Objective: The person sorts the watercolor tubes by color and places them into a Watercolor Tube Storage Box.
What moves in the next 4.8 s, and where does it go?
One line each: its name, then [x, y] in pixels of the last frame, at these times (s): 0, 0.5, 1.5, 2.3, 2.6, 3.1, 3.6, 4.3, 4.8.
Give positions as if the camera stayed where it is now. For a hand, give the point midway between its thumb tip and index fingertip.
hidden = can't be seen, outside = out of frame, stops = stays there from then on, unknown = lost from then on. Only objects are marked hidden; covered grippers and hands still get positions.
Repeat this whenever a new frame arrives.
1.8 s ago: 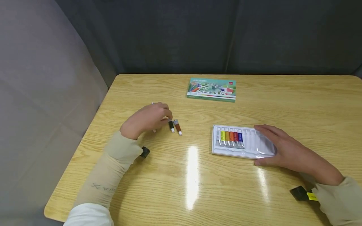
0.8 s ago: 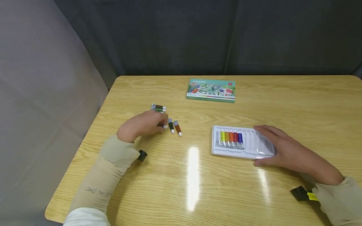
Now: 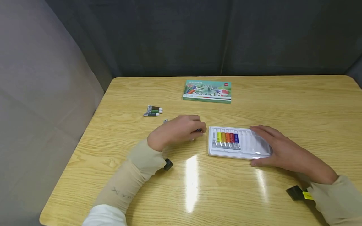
dark navy paint tube: [198, 131] [216, 132] [243, 132] [244, 137] [243, 137] [241, 138] [242, 142] [241, 146] [242, 146]
left hand: [208, 134] [225, 134] [253, 133] [255, 135] [253, 136] [250, 140] [248, 140] [244, 139] [244, 140]

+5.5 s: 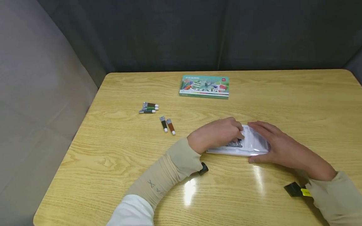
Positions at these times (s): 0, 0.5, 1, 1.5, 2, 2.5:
left hand: [243, 140] [244, 138] [237, 132] [223, 125] [208, 120] [198, 114]

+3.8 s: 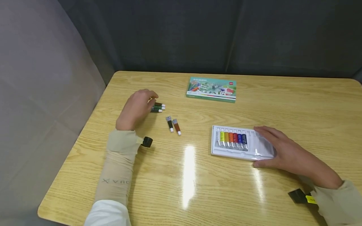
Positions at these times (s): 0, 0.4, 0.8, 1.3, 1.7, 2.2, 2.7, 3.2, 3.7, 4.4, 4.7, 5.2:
dark green paint tube: [155, 111] [155, 111] [156, 111] [156, 111] [156, 112] [158, 109] [169, 109] [172, 110] [177, 112] [193, 114] [198, 117] [211, 128]
left hand: [163, 100] [162, 106] [162, 110] [162, 112] [162, 113] [164, 111] [177, 110] [180, 111] [184, 113] [202, 116] [206, 119] [218, 131]

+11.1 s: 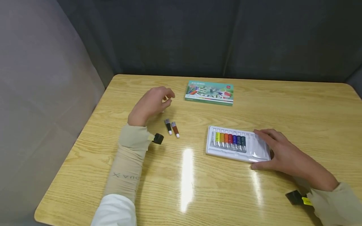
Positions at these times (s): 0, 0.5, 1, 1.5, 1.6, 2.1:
bright green paint tube: hidden [161, 111] [158, 110] [159, 111] [161, 109] [171, 107]
left hand: [179, 100] [169, 107] [167, 111] [168, 112] [170, 111] [179, 109]

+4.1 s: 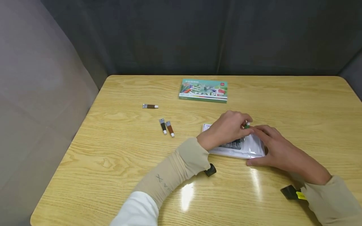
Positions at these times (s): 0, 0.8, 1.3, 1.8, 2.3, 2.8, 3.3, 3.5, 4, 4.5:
bright green paint tube: [247, 126] [247, 133] [245, 137] [243, 144] [243, 145] [242, 146] [242, 145] [242, 146] [242, 143] [242, 140]
left hand: [255, 125] [253, 132] [252, 136] [253, 136] [253, 137] [249, 137] [248, 138] [248, 138] [246, 139] [234, 131]

